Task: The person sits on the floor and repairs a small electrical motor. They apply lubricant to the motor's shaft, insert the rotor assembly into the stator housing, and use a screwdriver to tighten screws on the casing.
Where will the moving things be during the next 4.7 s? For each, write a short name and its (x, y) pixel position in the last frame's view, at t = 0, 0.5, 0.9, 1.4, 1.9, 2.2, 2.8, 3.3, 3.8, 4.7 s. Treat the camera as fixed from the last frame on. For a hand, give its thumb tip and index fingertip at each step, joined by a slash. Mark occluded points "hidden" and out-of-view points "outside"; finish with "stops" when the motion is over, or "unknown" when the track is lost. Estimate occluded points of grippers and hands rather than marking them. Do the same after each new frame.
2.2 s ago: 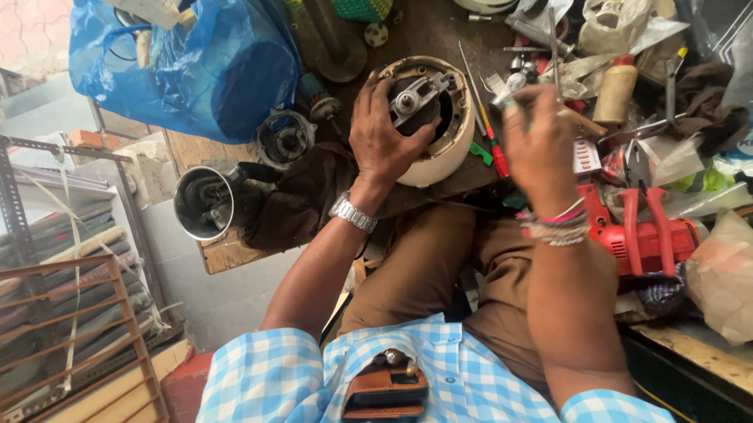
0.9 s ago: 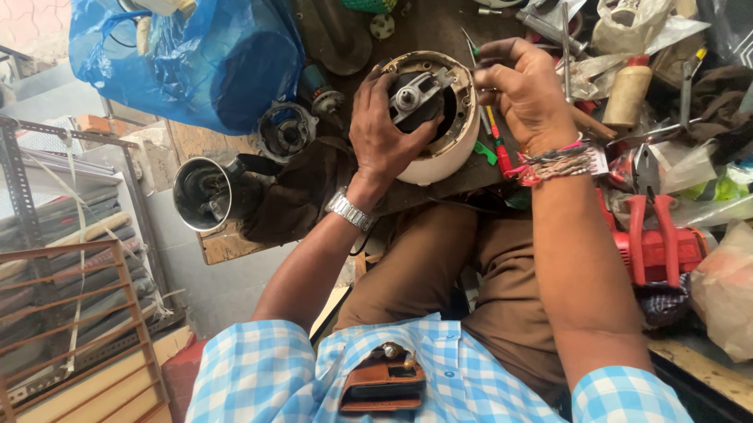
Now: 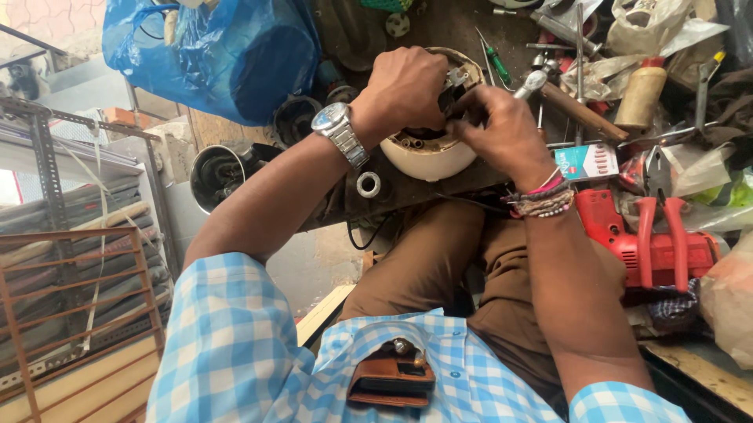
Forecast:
electric motor with metal bracket: (440, 96) (442, 90) (444, 89) (447, 88) stops
small green screwdriver: (494, 60) (494, 60) (494, 60) (494, 60) (494, 60) (494, 60) (494, 60) (494, 60) (493, 63) (563, 44)
left hand: (438, 119)/(429, 84) (442, 107)/(438, 64) (439, 109)/(444, 56) (441, 111)/(441, 64) (452, 118)/(442, 81) (449, 118)/(444, 82) (455, 113)/(441, 69) (455, 111)/(440, 72) (459, 112)/(440, 67) (460, 119)/(447, 72)
right hand: (448, 133)/(459, 107) (446, 152)/(461, 112) (447, 154)/(462, 113) (449, 151)/(465, 113) (451, 151)/(464, 117) (450, 151)/(462, 120) (451, 152)/(462, 118) (462, 157)/(462, 138) (505, 75)/(516, 63) (558, 36)/(572, 25)

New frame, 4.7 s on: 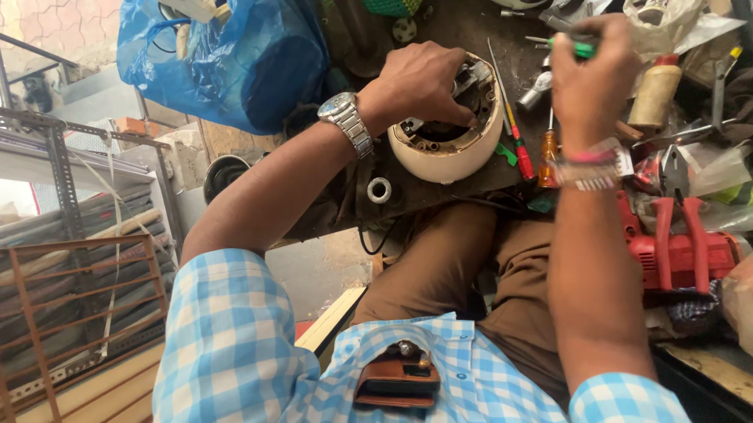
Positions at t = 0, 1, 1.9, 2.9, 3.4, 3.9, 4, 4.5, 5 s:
electric motor with metal bracket: (456, 94) (456, 99) (456, 96) (458, 95) (454, 96) (452, 93) (447, 94) (444, 97) (437, 103)
small green screwdriver: (569, 46) (413, 157) (432, 135) (428, 139) (432, 140) (578, 73) (558, 79) (508, 94) hidden
left hand: (467, 124)/(452, 76) (463, 113)/(449, 76) (458, 113)/(449, 72) (455, 117)/(460, 73) (452, 119)/(461, 65) (458, 123)/(439, 62) (458, 127)/(432, 64) (456, 139)/(423, 54) (423, 165)/(377, 105)
right hand: (564, 37)/(578, 27) (414, 184)/(413, 149) (439, 133)/(436, 129) (436, 145)/(433, 132) (441, 144)/(439, 130) (577, 74)/(579, 60) (552, 81)/(555, 67) (517, 82)/(524, 74) (481, 84)/(484, 71)

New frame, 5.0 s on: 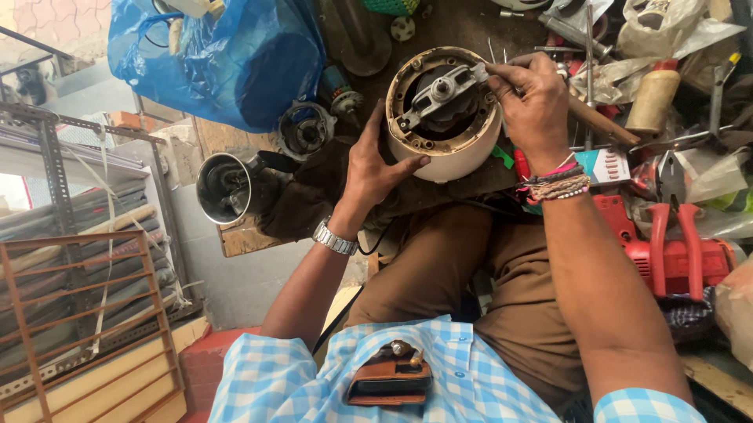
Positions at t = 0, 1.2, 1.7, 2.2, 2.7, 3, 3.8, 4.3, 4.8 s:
left hand: (427, 162)/(381, 99) (467, 118)/(438, 63) (459, 114)/(432, 63) (459, 112)/(432, 63) (462, 112)/(432, 63) (460, 110)/(430, 62) (457, 117)/(430, 59) (459, 115)/(434, 58) (465, 114)/(435, 61)
right hand: (488, 80)/(491, 67) (512, 78)/(510, 66) (493, 74)/(496, 64) (487, 73)/(488, 64) (487, 96)/(493, 64) (490, 94)/(484, 65) (479, 81)/(484, 55) (479, 73)/(479, 53) (478, 75)/(484, 66)

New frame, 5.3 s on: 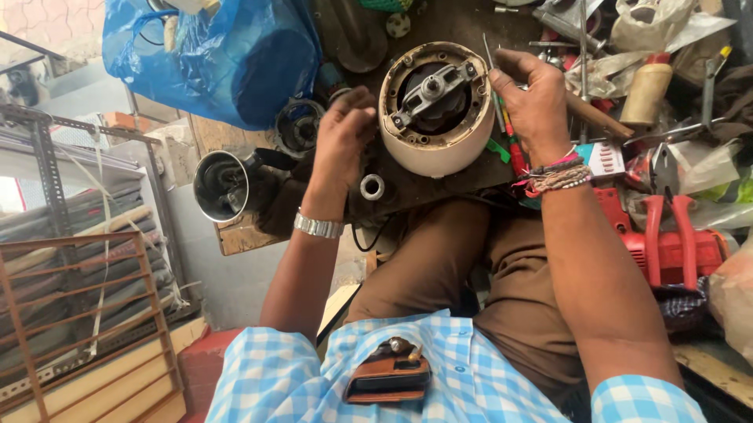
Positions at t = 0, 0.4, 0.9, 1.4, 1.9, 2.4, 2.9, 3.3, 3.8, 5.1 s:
left hand: (367, 110)/(365, 87) (395, 113)/(380, 83) (387, 118)/(377, 97) (395, 126)/(397, 109) (396, 112)/(384, 89) (399, 106)/(381, 75) (440, 119)/(424, 70) (447, 126)/(422, 49) (451, 120)/(409, 46) (454, 112)/(415, 56)
right hand: (491, 74)/(498, 54) (477, 88)/(486, 59) (443, 98)/(460, 56) (429, 127)/(433, 68) (431, 125)/(433, 70) (472, 75)/(489, 29) (472, 101)/(480, 65) (473, 107)/(480, 68) (473, 106)/(480, 64) (622, 12)/(634, 4)

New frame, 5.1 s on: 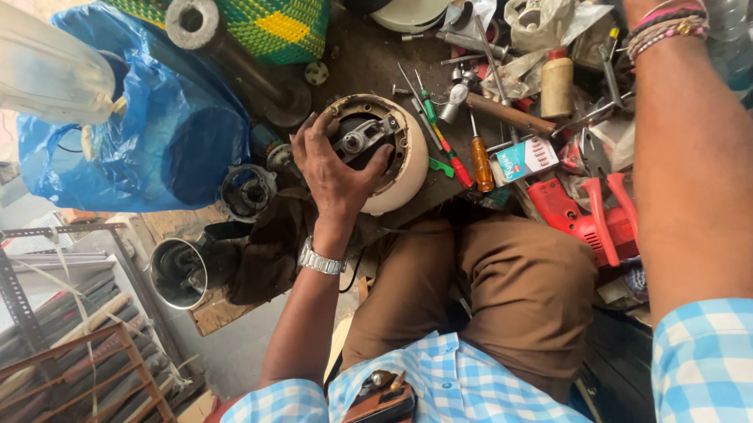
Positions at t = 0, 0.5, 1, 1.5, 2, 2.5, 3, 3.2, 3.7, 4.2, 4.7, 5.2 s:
orange-handled screwdriver: (480, 156) (480, 156) (480, 156) (480, 156) (480, 156) (480, 156) (480, 156) (480, 156) (493, 147) (597, 59) (492, 86) (455, 100)
round cream housing cover: hidden hidden (446, 39) (437, 60) (439, 58) (435, 61) (433, 59) (430, 60) stops
left hand: (383, 149)/(330, 110) (385, 150)/(333, 113) (383, 149)/(332, 114) (373, 84)/(329, 45) (401, 62)/(393, 36) (399, 60)/(392, 35) (397, 58)/(389, 40) (379, 59)/(371, 38) (379, 153)/(325, 116) (400, 163)/(323, 111) stops
right hand: (508, 26)/(518, 15) (493, 41)/(494, 31) (464, 85)/(459, 80) (467, 113)/(451, 105) (500, 68)/(499, 56) (473, 145)/(477, 124) (486, 147)/(485, 129) (490, 156)/(495, 141) (491, 182)/(495, 161) (612, 78)/(649, 49) (498, 79)/(521, 56) (451, 93)/(468, 76)

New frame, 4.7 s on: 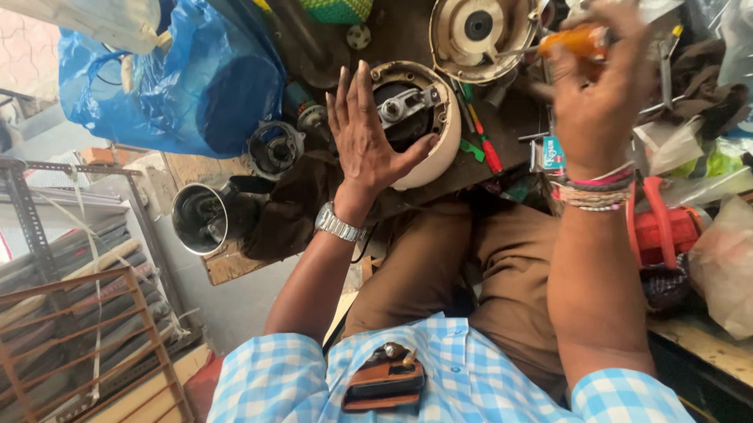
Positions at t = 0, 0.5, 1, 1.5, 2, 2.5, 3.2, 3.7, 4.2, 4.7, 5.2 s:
orange-handled screwdriver: (565, 45) (517, 61) (512, 58) (565, 51) (522, 54) (522, 56) (601, 35) (563, 40) (648, 50) (604, 127) (581, 152)
right hand: (558, 51)/(591, 25) (502, 63)/(525, 45) (501, 61)/(522, 46) (558, 51)/(598, 30) (509, 54)/(535, 39) (510, 55)/(534, 37) (591, 33)/(638, 15) (551, 43)/(578, 27) (633, 65)/(694, 33) (615, 146)/(647, 131) (597, 178)/(616, 152)

